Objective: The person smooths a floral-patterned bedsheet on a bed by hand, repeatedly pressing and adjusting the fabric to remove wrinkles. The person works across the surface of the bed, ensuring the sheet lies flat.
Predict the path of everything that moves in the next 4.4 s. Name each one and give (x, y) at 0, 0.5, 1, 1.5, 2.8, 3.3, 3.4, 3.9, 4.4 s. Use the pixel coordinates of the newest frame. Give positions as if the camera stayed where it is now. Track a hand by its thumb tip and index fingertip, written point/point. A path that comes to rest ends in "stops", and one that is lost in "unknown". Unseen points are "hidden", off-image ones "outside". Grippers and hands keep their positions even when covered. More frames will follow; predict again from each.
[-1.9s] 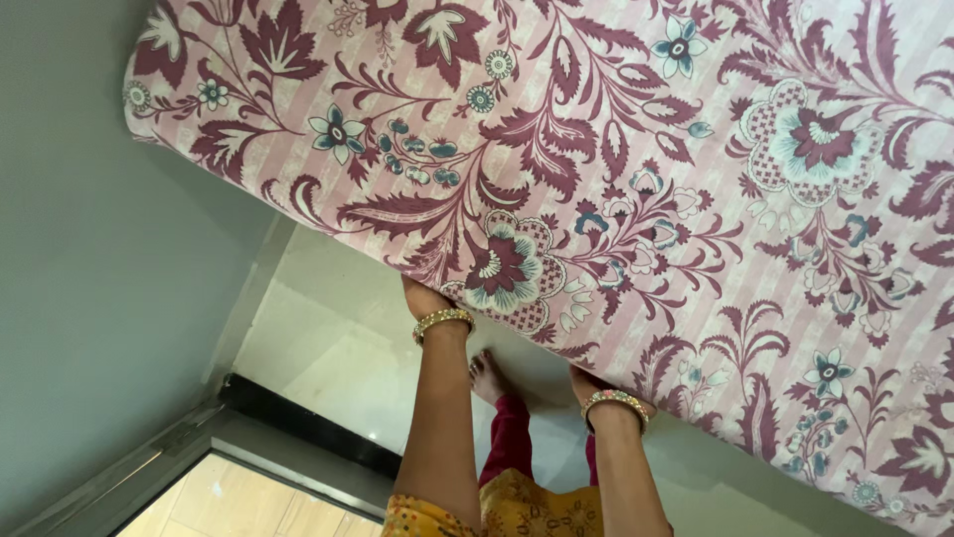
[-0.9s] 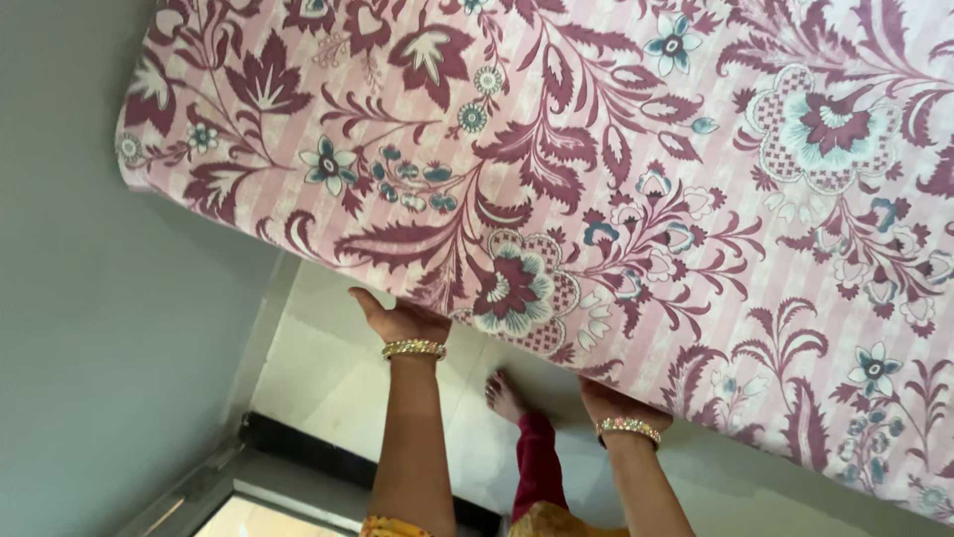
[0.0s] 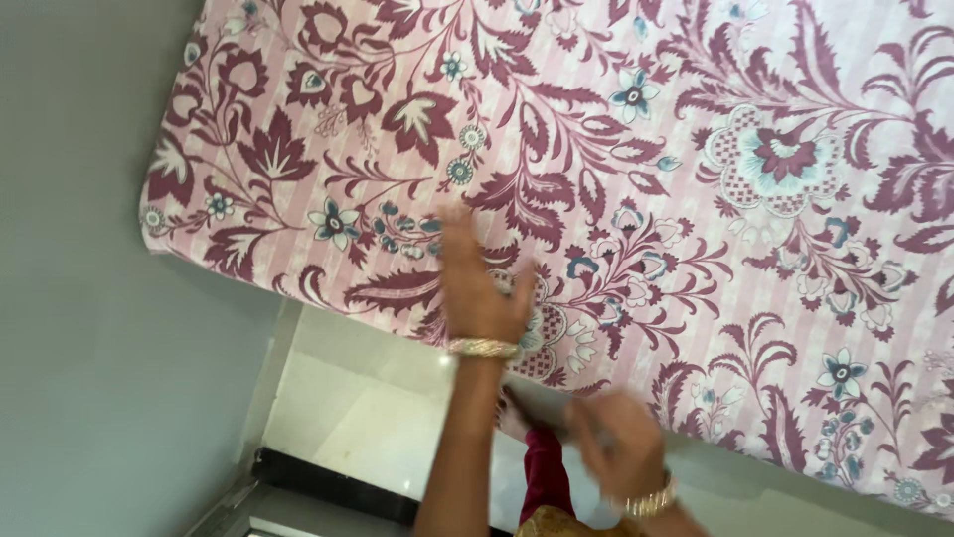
pink floral bedsheet: (596, 201) (741, 181) (828, 204) outside hidden hidden hidden hidden hidden
left hand: (530, 259)/(462, 208) (471, 268)/(369, 214) (485, 294)/(359, 311) (933, 389)/(799, 293) outside unknown
right hand: (577, 414)/(581, 406) (623, 390)/(643, 301) (946, 431)/outside (929, 284)/outside outside unknown

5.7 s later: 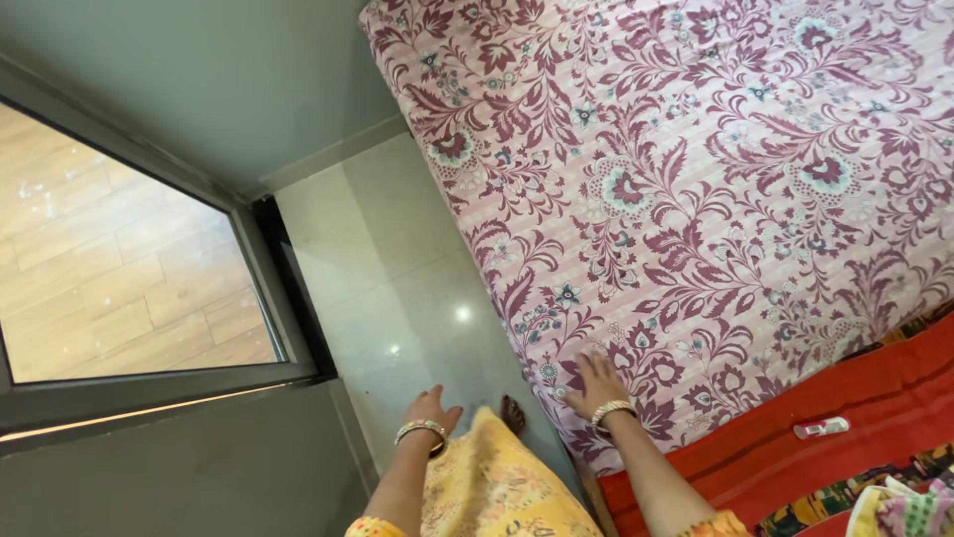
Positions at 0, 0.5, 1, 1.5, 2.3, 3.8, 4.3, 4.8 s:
pink floral bedsheet: (671, 172) (656, 170) (646, 149) (618, 96) (606, 81) (619, 66) (569, 4) outside
left hand: (460, 410)/(437, 384) (457, 410)/(434, 387) (510, 357)/(502, 324) (503, 253)/(507, 229) (511, 200)/(497, 166) (485, 186)/(449, 162) (472, 92)/(448, 61) (455, 101)/(430, 65)
right hand: (564, 398)/(580, 352) (630, 449)/(641, 411) (553, 360)/(566, 323) (563, 306)/(574, 282) (502, 280)/(522, 249) (594, 297)/(626, 290) (547, 122)/(566, 93) (487, 88)/(528, 58)

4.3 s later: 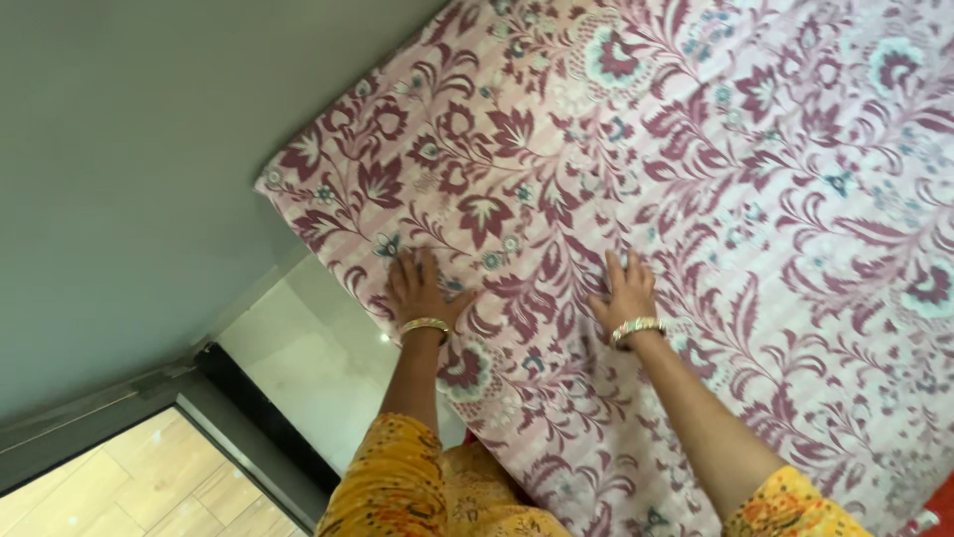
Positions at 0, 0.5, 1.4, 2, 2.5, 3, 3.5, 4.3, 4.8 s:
pink floral bedsheet: (671, 246) (621, 209) (630, 229) (671, 312) (694, 374) (677, 339) (646, 255) (610, 235) (639, 261)
left hand: (477, 295)/(423, 245) (455, 314)/(392, 244) (452, 316)/(389, 246) (492, 378)/(423, 324) outside/(545, 481) (528, 398)/(526, 366) (487, 273)/(441, 224) (478, 289)/(404, 223) (471, 309)/(405, 234)
right hand: (590, 301)/(610, 253) (492, 269)/(542, 202) (505, 294)/(511, 245) (516, 503)/(489, 439) outside (601, 528)/(649, 481) (591, 304)/(656, 274) (478, 283)/(512, 206) (493, 366)/(510, 300)

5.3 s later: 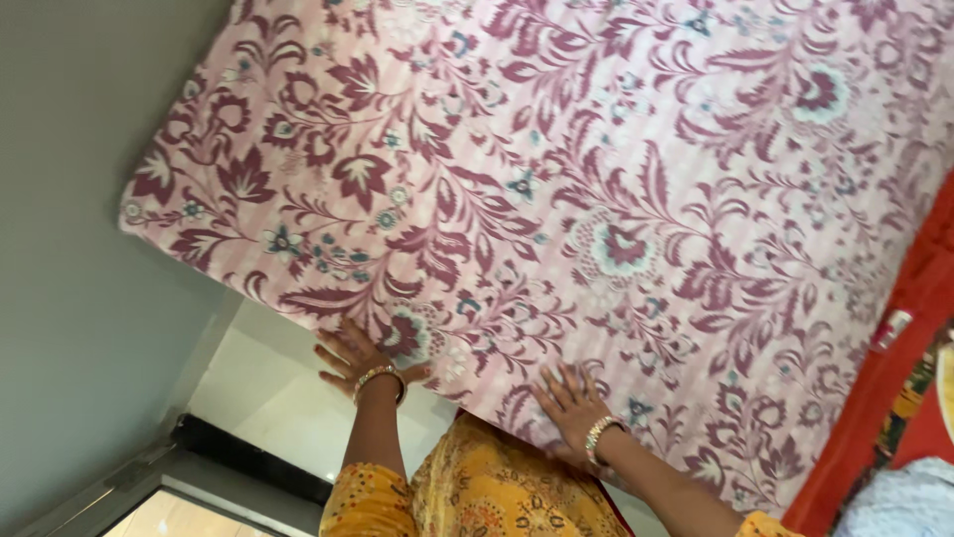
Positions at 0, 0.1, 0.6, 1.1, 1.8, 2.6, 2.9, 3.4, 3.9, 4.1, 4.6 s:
pink floral bedsheet: (559, 216) (569, 231) (573, 229) (538, 197) (438, 103) (382, 88) (353, 91) (354, 92) (368, 93) (421, 109) (424, 119)
left hand: (430, 373)/(340, 318) (455, 401)/(364, 345) (606, 440)/(563, 365) (443, 282)/(412, 231) (302, 204)/(240, 198) (315, 203)/(264, 201) (252, 207)/(201, 240) (169, 243)/(149, 230) (173, 248)/(178, 248) (186, 257)/(185, 256) (196, 269)/(194, 271)
right hand: (549, 458)/(536, 383) (590, 493)/(580, 414) (713, 450)/(773, 456) (545, 263)/(592, 233) (307, 139)/(306, 78) (244, 127)/(233, 41) (234, 124)/(228, 40) (219, 108)/(221, 28) (236, 83)/(200, 61) (211, 53)/(192, 46) (322, 120)/(306, 47)

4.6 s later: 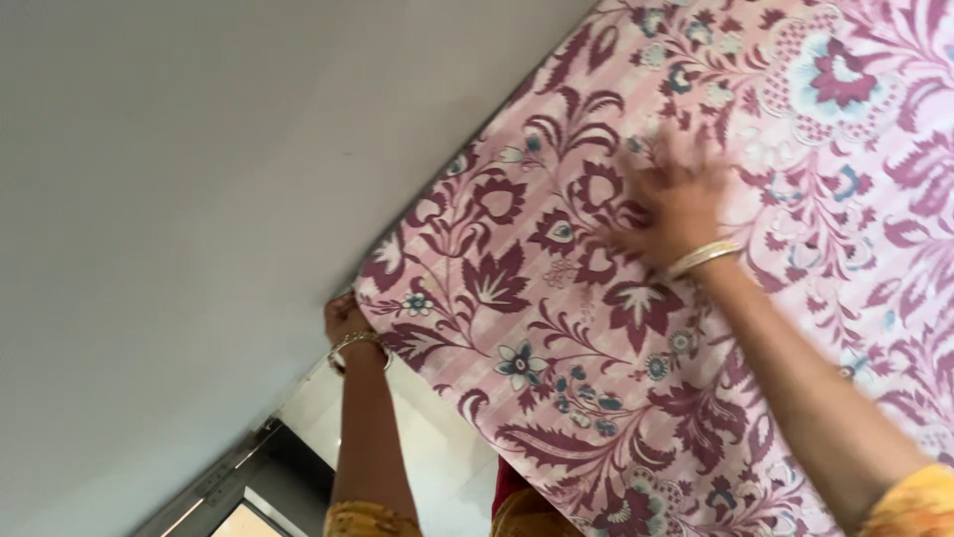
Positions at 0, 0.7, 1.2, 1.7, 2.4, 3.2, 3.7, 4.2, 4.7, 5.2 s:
pink floral bedsheet: (708, 268) (773, 339) (780, 368) (766, 354) (757, 337) (818, 425) (831, 462) (837, 486) (784, 450) (771, 393)
left hand: (356, 296)/(353, 298) (699, 328)/(665, 254) (562, 347)/(491, 261) (465, 327)/(370, 311) (500, 257)/(470, 215) (717, 394)/(683, 332) (728, 472)/(667, 396) (621, 414)/(550, 398) (712, 441)/(688, 384) (511, 328)/(460, 290)
right hand: (598, 238)/(623, 151) (713, 397)/(743, 367) (537, 488)/(559, 377) (739, 325)/(862, 295) (506, 340)/(524, 266) (790, 474)/(852, 449) outside outside (807, 532)/(853, 480) (848, 496)/outside

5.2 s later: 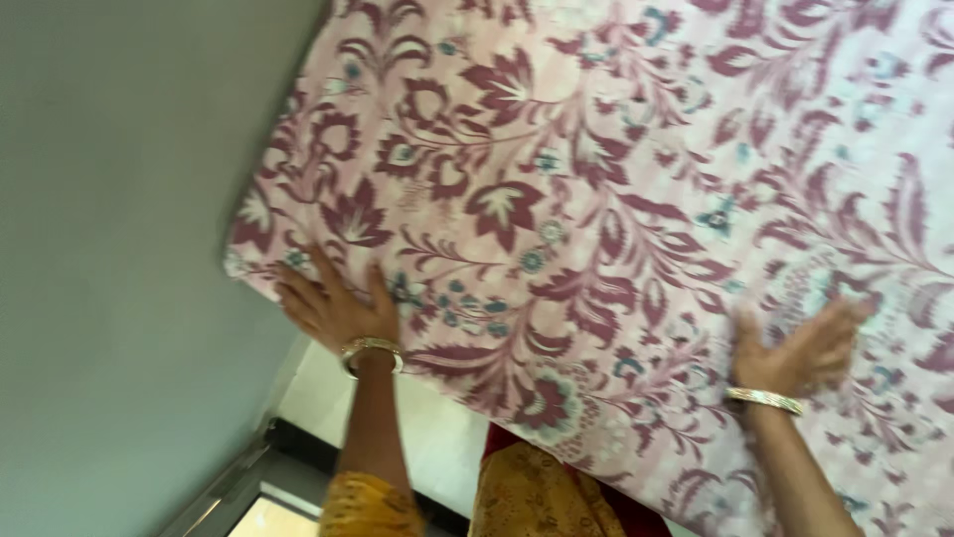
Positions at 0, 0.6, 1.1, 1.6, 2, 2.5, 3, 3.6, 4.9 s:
pink floral bedsheet: (626, 239) (560, 204) (619, 234) (656, 274) (670, 289) (680, 298) (703, 314) (721, 323) (700, 318)
left hand: (372, 263)/(309, 244) (361, 268)/(304, 252) (360, 273)/(310, 256) (352, 278)/(298, 267) (428, 268)/(350, 282) (743, 404)/(686, 332) (646, 367)/(578, 318) (627, 369)/(572, 329) (618, 370)/(565, 332)
right hand: (739, 311)/(846, 302) (417, 213)/(450, 156) (426, 245)/(436, 193) (567, 378)/(561, 318) (752, 406)/(771, 352) (888, 488)/(933, 460) (895, 517)/(941, 499) (895, 527)/(943, 511) (848, 487)/(903, 498)

